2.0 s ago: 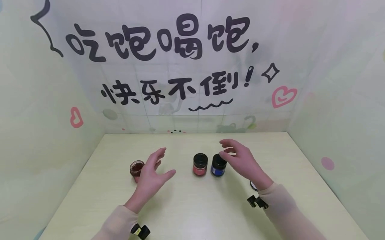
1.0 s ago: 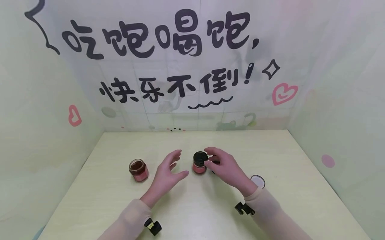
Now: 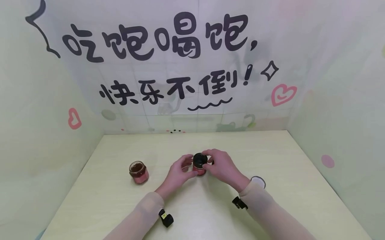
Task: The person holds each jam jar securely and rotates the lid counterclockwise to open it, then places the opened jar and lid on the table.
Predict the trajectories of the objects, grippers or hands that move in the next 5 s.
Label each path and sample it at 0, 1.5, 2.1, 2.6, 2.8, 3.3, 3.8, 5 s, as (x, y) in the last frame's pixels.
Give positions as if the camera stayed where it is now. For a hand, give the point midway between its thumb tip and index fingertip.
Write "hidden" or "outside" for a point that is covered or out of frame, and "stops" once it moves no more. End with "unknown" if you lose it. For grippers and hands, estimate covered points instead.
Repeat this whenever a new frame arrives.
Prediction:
glass jam jar with red label: (200, 168) (195, 169) (191, 171) (189, 174) (189, 174) (191, 178) (192, 181) (191, 184)
black jar lid with white underside: (200, 159) (197, 159) (193, 160) (191, 161) (192, 161) (196, 165) (199, 167) (198, 171)
left hand: (191, 163) (194, 165) (188, 165) (185, 167) (185, 168) (188, 172) (190, 174) (189, 180)
right hand: (197, 160) (195, 161) (190, 163) (189, 163) (189, 163) (189, 163) (190, 167) (188, 171)

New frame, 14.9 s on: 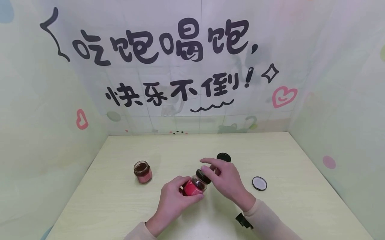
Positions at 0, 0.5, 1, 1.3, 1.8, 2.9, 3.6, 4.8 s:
glass jam jar with red label: (194, 188) (195, 190) (194, 190) (194, 190) (194, 192) (194, 194) (185, 188) (163, 186)
black jar lid with white underside: (203, 176) (205, 178) (204, 177) (205, 178) (203, 180) (208, 187) (216, 186) (242, 188)
left hand: (195, 188) (194, 191) (195, 191) (195, 191) (194, 193) (193, 196) (183, 191) (162, 188)
right hand: (194, 166) (195, 176) (195, 177) (195, 177) (194, 179) (198, 184) (208, 187) (235, 189)

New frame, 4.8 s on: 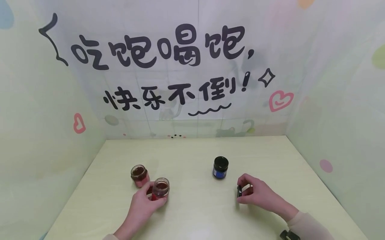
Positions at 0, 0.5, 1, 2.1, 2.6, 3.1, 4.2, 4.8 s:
glass jam jar with red label: (160, 190) (154, 190) (151, 190) (145, 192) stops
black jar lid with white underside: (239, 191) (247, 188) (256, 183) (271, 179) (273, 181) (274, 183) stops
left hand: (159, 191) (153, 190) (150, 190) (144, 189) (142, 188) (143, 189) (143, 191) (140, 188)
right hand: (232, 192) (241, 188) (250, 182) (265, 179) (268, 183) (268, 183) (270, 186) (269, 184)

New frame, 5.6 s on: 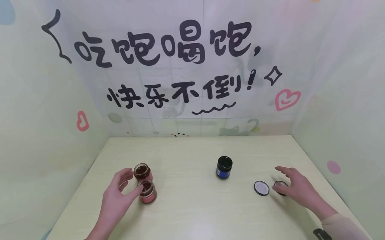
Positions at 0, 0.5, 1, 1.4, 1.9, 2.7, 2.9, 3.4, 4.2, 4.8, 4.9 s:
left hand: (132, 176) (137, 169) (154, 165) (173, 165) (183, 166) (195, 168) (198, 168) (205, 166) (211, 166) (214, 168) (215, 169)
right hand: (268, 176) (261, 170) (251, 163) (243, 159) (234, 159) (226, 160) (225, 160) (223, 161) (221, 162) stops

